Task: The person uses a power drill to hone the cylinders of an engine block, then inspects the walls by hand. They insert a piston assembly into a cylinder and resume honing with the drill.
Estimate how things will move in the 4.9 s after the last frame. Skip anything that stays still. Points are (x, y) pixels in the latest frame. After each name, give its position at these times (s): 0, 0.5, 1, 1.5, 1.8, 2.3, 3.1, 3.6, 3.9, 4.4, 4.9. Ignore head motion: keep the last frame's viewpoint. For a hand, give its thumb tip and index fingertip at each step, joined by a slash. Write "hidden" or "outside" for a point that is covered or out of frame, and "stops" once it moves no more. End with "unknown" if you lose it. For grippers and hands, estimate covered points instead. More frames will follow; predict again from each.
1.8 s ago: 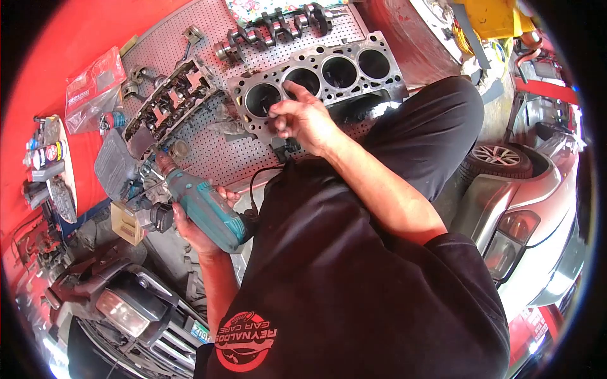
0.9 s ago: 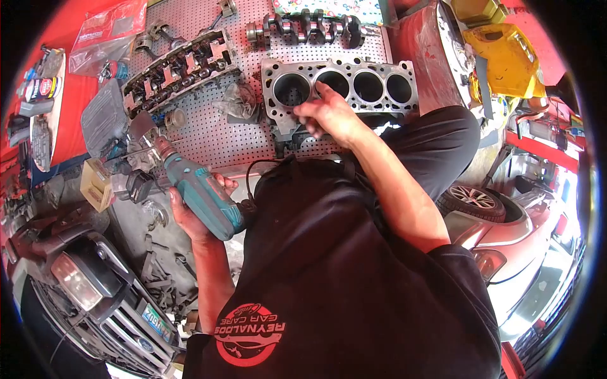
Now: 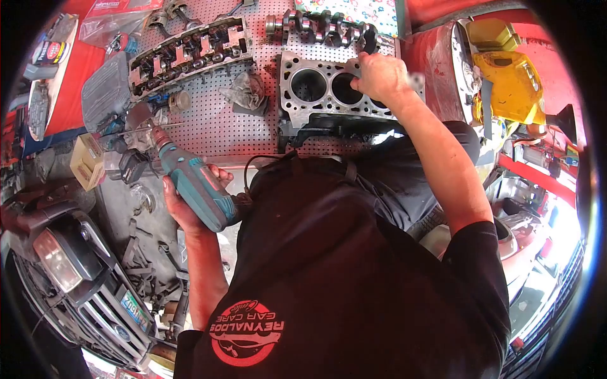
teal power drill with honing attachment: (194, 186) (199, 194) (210, 173) (199, 155) (201, 164) (201, 171) (196, 171) (200, 171) (197, 168) (199, 168) (206, 175)
left hand: (158, 181)/(202, 158) (162, 177)/(203, 156) (176, 161)/(213, 144) (180, 162)/(211, 145) (180, 166)/(206, 148) (177, 174)/(198, 154) (185, 182)/(190, 158) (186, 172)/(205, 146) (185, 171)/(203, 144) (179, 170)/(200, 145) (175, 166)/(210, 147)
right hand: (358, 81)/(360, 68) (367, 94)/(348, 81) (358, 107)/(350, 102) (315, 80)/(316, 88) (323, 63)/(319, 66) (326, 63)/(322, 68) (321, 70)/(318, 79) (322, 71)/(319, 81) (318, 69)/(313, 76) (317, 71)/(312, 80) (314, 83)/(320, 85)

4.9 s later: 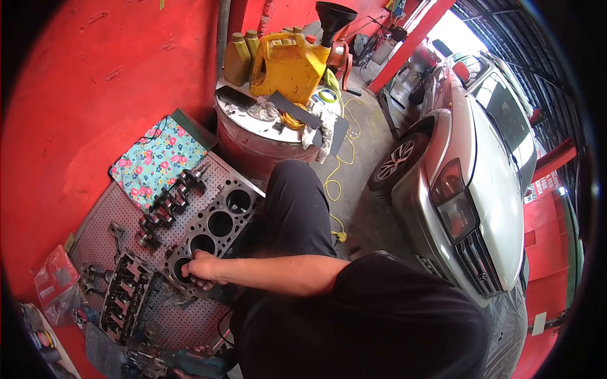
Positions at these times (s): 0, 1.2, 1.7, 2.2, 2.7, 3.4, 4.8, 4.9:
teal power drill with honing attachment: (194, 363) (197, 364) (201, 366) (200, 365) (198, 363) (198, 364) (208, 376) (207, 378)
left hand: (175, 371)/(182, 348) (178, 374)/(189, 351) (182, 378)/(192, 353) (181, 375)/(192, 351) (177, 373)/(190, 349) (180, 376)/(190, 352) outside/(200, 364) outside/(200, 367)
right hand: (181, 272)/(188, 265) (190, 266)/(195, 263) (193, 258)/(196, 258) (194, 261)/(197, 260) (190, 299)/(189, 280) (194, 276)/(196, 275) (208, 250)/(211, 248) (206, 253)/(210, 251)

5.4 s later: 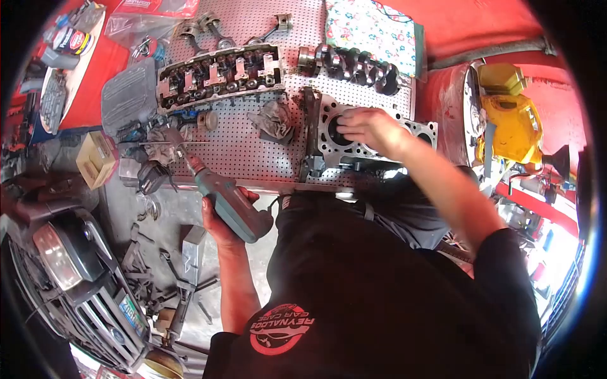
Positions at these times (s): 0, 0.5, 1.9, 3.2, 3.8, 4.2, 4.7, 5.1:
teal power drill with honing attachment: (228, 203) (250, 212) (413, 219) (414, 217) (416, 212) stops
piston with connecting rod: (201, 121) (201, 121) (213, 142) (389, 134) (387, 139) (397, 138) (400, 139) (383, 136)
left hand: (200, 201)/(234, 183) (228, 207)/(258, 193) (200, 131)/(210, 127) (389, 140)/(386, 125) (384, 145)/(379, 133) (389, 142)/(380, 130) (394, 138)/(387, 130) (376, 134)/(372, 127)
right hand: (351, 124)/(340, 119) (307, 136)/(316, 131) (399, 230)/(412, 208) (403, 222)/(420, 206) (405, 217)/(420, 203) stops

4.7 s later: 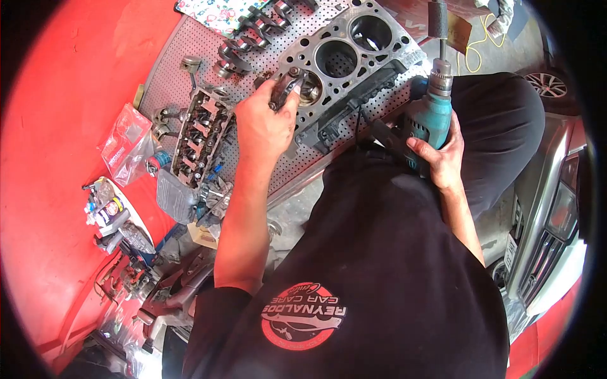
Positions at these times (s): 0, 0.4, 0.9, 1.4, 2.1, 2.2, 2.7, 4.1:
teal power drill with honing attachment: (427, 123) (426, 124) (429, 119) (428, 117) (426, 108) (426, 105) (420, 103) (418, 97)
piston with connecting rod: (292, 88) (294, 90) (304, 84) (297, 93) (291, 92) (290, 93) (278, 95) (300, 90)
left hand: (295, 89)/(285, 86) (294, 91)/(287, 86) (307, 91)/(295, 83) (303, 104)/(290, 89) (296, 109)/(287, 98) (294, 113)/(285, 101) (279, 124)/(269, 107) (305, 105)/(300, 98)
right hand: (409, 141)/(431, 101) (408, 143)/(431, 102) (411, 139)/(434, 100) (411, 132)/(432, 98) (407, 122)/(427, 92) (408, 120)/(427, 92) (402, 120)/(422, 87) (400, 114)/(419, 83)

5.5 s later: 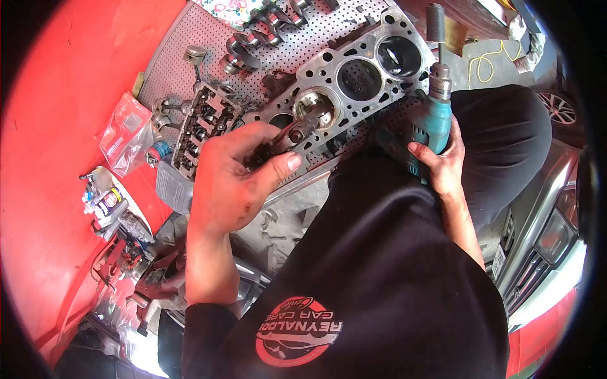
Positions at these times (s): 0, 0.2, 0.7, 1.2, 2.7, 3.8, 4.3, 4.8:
piston with connecting rod: (300, 129) (308, 121) (309, 117) (304, 128) (308, 125) (312, 118) (312, 115) (313, 113)
left hand: (299, 160)/(287, 149) (310, 146)/(300, 140) (310, 143)/(302, 137) (301, 157)/(290, 146) (308, 154)/(296, 139) (315, 143)/(306, 132) (317, 139)/(307, 129) (316, 134)/(308, 127)

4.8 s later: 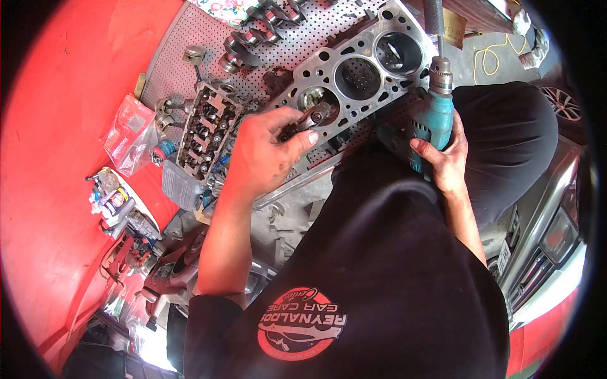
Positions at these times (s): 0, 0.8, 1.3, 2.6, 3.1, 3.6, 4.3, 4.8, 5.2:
teal power drill with honing attachment: (432, 122) (432, 121) (433, 122) (432, 122) (428, 120) (426, 129) (422, 144) (361, 213) (291, 243)
piston with connecting rod: (310, 116) (317, 108) (314, 108) (312, 119) (313, 116) (328, 125) (232, 239) (253, 179) (245, 245)
left hand: (313, 137)/(306, 129) (320, 128)/(315, 118) (314, 134)/(309, 127) (309, 145)/(301, 136) (315, 136)/(307, 131) (314, 135)/(305, 130) (237, 208)/(233, 206) (279, 169)/(271, 164) (233, 234)/(208, 217)

